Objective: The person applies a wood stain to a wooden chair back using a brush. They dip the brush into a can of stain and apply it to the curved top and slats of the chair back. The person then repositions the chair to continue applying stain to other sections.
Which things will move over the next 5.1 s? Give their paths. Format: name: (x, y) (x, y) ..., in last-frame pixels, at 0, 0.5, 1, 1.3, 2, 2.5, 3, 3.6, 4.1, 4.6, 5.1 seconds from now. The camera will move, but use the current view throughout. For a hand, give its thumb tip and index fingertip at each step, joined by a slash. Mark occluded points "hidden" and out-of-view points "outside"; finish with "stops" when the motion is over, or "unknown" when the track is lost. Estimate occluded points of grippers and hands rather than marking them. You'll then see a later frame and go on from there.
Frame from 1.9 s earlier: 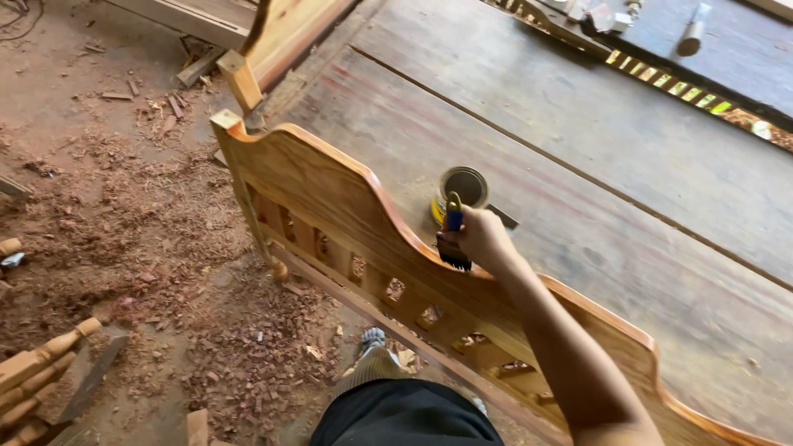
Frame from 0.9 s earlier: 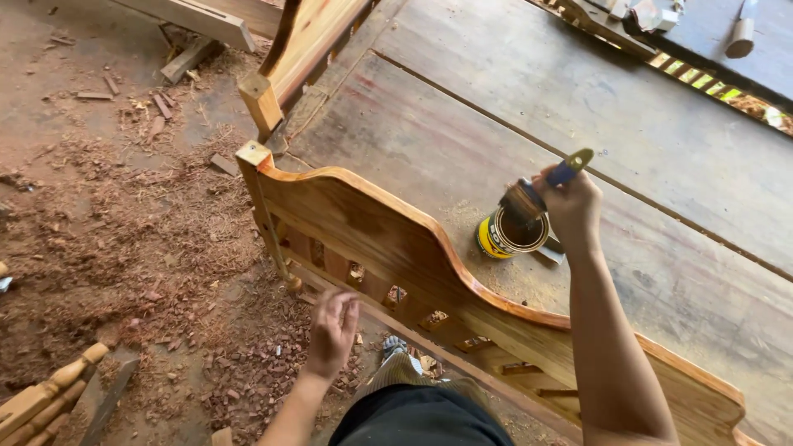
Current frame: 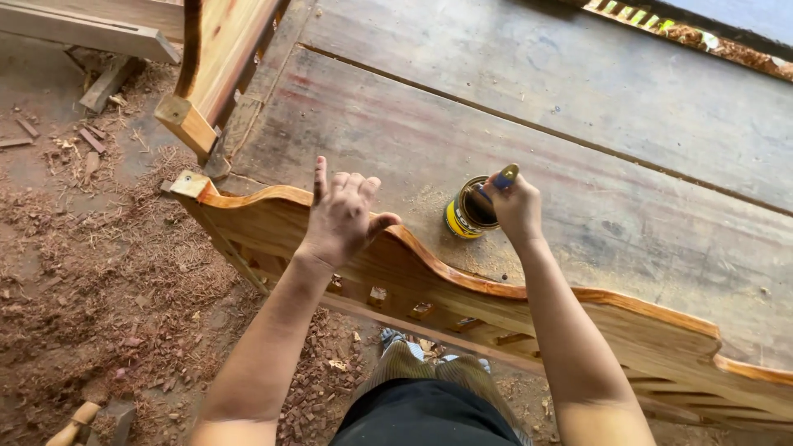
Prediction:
blue-handled paintbrush: (496, 187) (488, 179) (484, 185) (503, 169) (554, 175) (708, 434) stops
slatted wooden chair back with curved top: (477, 316) (477, 316) (477, 316) (477, 316) (477, 316) (477, 316) (477, 316) (477, 316) outside outside outside
left hand: (399, 219)/(371, 179) (288, 265)/(280, 243) (273, 376)/(269, 367) (288, 392)/(284, 384) (266, 309)/(260, 300) (288, 258)/(273, 206) (357, 259)/(367, 192) (411, 264)/(418, 207) (441, 355)/(453, 328) outside outside
right hand: (487, 182)/(493, 179) (479, 178)/(486, 174) (474, 182)/(482, 173) (494, 165)/(502, 157) (552, 179)/(570, 164) (488, 336)/(495, 324) outside outside outside outside outside

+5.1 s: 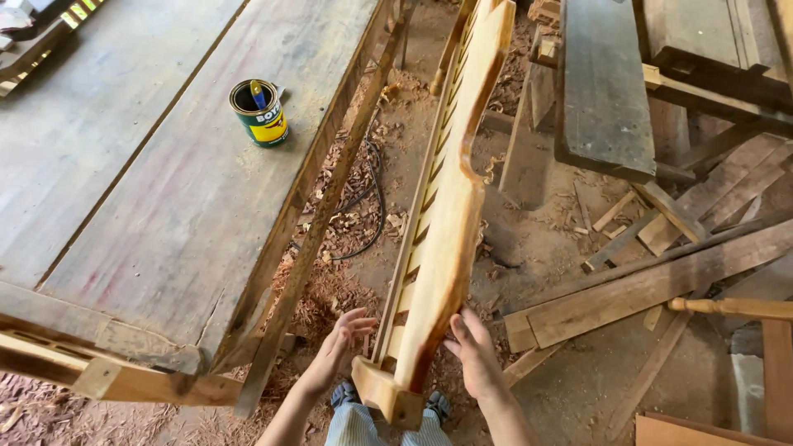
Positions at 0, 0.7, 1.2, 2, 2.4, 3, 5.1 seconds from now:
blue-handled paintbrush: (258, 95) (258, 95) (258, 95) (258, 95) (258, 95) (258, 95) (267, 120)
yellow and green can of wood stain: (260, 113) (260, 113) (260, 113) (260, 113) (260, 113) (260, 113) (270, 130)
slatted wooden chair back with curved top: (444, 198) (500, 214) (509, 214) (546, 211) (558, 219) (544, 236) (532, 237)
left hand: (347, 329)/(365, 310) (333, 363)/(345, 357) (348, 354)/(361, 355) (378, 326)/(388, 328) (351, 298)/(360, 301) (296, 283)/(295, 272) (271, 181)/(215, 163)
right hand: (456, 326)/(450, 298) (563, 341)/(554, 327) (591, 342)/(592, 344) (665, 328)/(656, 332) (661, 340)/(655, 351) (636, 350)/(648, 377) (601, 321)/(641, 330)

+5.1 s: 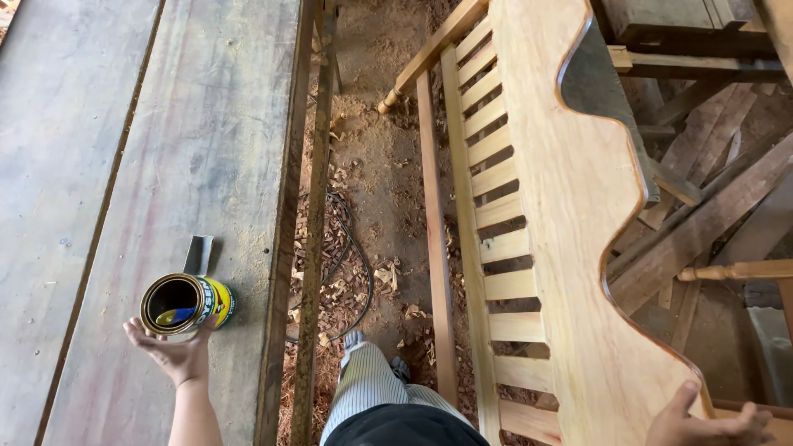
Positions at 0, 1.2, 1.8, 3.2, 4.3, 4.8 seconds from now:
blue-handled paintbrush: (175, 317) (133, 158) (292, 46) outside outside outside
yellow and green can of wood stain: (186, 306) (221, 197) (315, 106) outside outside outside
slatted wooden chair back with curved top: (545, 242) (500, 205) stops
left hand: (215, 315)/(120, 327) (259, 234)/(217, 195) (344, 159)/(310, 103) (417, 18)/outside outside outside
right hand: (691, 396)/(753, 413) (233, 246)/(228, 219) (324, 145)/(328, 137) outside outside (487, 23)/(494, 22)

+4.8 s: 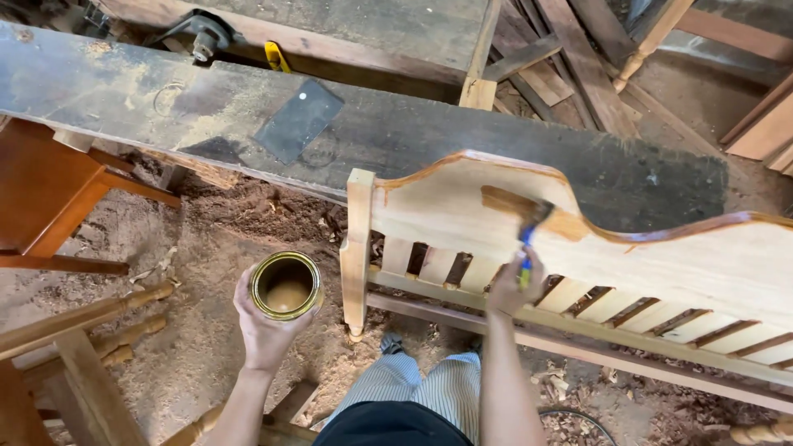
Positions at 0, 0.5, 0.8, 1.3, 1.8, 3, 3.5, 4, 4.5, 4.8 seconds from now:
blue-handled paintbrush: (529, 238) (515, 218) (567, 246) (394, 235) (397, 239) (394, 223) (370, 249) (361, 259) (360, 262) (366, 256)
yellow and green can of wood stain: (286, 287) (274, 297) (273, 298) (267, 304) (258, 316) (248, 311) (251, 312) (229, 352) (233, 369) (226, 383)
left hand: (314, 309)/(245, 273) (298, 320)/(231, 285) (300, 318)/(229, 287) (294, 325)/(223, 295) (288, 334)/(214, 306) (277, 333)/(202, 303) (281, 333)/(206, 303) (262, 368)/(183, 350) (266, 383)/(184, 371) (259, 395)/(178, 386)
right hand: (520, 254)/(525, 247) (514, 241)/(517, 236) (555, 261)/(561, 254) (397, 260)/(398, 251) (402, 257)/(403, 250) (396, 245)/(397, 236) (374, 272)/(375, 270) (369, 276)/(364, 269) (369, 277)/(364, 269) (373, 263)/(366, 258)

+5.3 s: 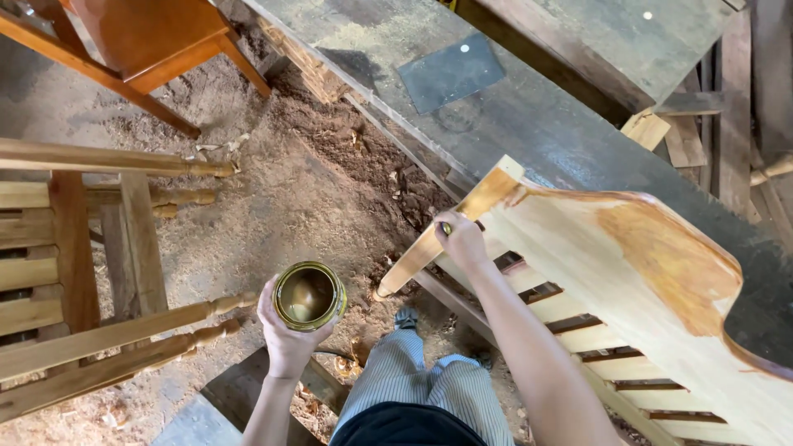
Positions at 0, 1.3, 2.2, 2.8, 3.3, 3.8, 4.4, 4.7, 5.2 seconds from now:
blue-handled paintbrush: (446, 228) (466, 200) (519, 143) (482, 190) (466, 193) (432, 219) (430, 221) (397, 249) (378, 279)
yellow and green can of wood stain: (310, 296) (295, 330) (296, 337) (295, 338) (307, 332) (297, 360) (296, 377) (301, 378) (320, 370)
left hand: (334, 319)/(267, 284) (326, 340)/(255, 327) (328, 346)/(255, 339) (327, 346)/(255, 337) (336, 348)/(267, 330) (329, 372)/(258, 362) (328, 389)/(259, 380) (332, 390)/(264, 382) (341, 373)/(301, 362)
right hand: (434, 225)/(434, 221) (464, 177)/(466, 175) (489, 111)/(497, 103) (468, 161)/(476, 148) (456, 166)/(464, 155) (421, 211)/(427, 207) (419, 215)/(424, 210) (391, 252)/(394, 248) (374, 284)/(376, 278)

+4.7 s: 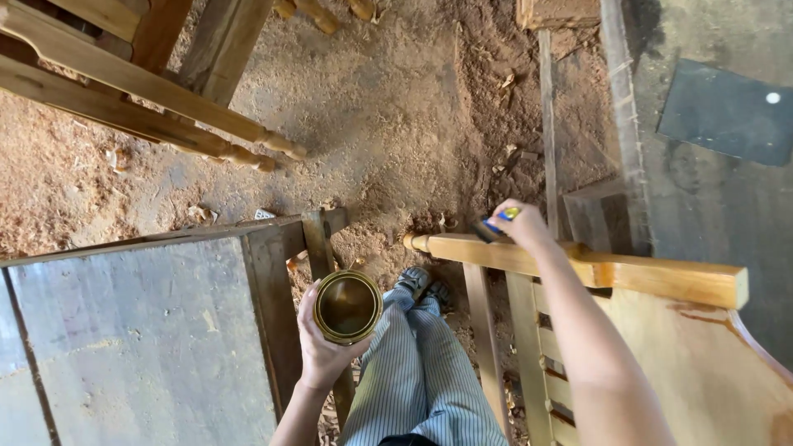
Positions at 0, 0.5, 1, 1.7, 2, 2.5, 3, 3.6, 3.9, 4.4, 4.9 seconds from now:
blue-handled paintbrush: (497, 223) (436, 225) (436, 223) (462, 219) (497, 223) (525, 207) (467, 208) (534, 222) (496, 217) (438, 214) (480, 214)
yellow and green can of wood stain: (347, 307) (354, 294) (353, 294) (347, 306) (342, 312) (334, 315) (332, 314) (337, 310) (334, 309) stops
left hand: (370, 335)/(312, 291) (375, 312)/(338, 273) (377, 315)/(324, 283) (370, 330)/(318, 296) (367, 338)/(310, 299) (362, 341)/(303, 302) (357, 340)/(300, 304) (360, 335)/(303, 299) (360, 333)/(302, 300) (355, 335)/(301, 298) (350, 338)/(299, 302)
right hand: (490, 222)/(493, 219) (429, 226)/(434, 222) (430, 224)/(435, 220) (456, 219)/(456, 213) (490, 221)/(492, 213) (532, 217)/(523, 209) (472, 216)/(466, 204) (516, 217)/(521, 213) (481, 213)/(489, 209) (434, 213)/(438, 211) (476, 209)/(477, 207)

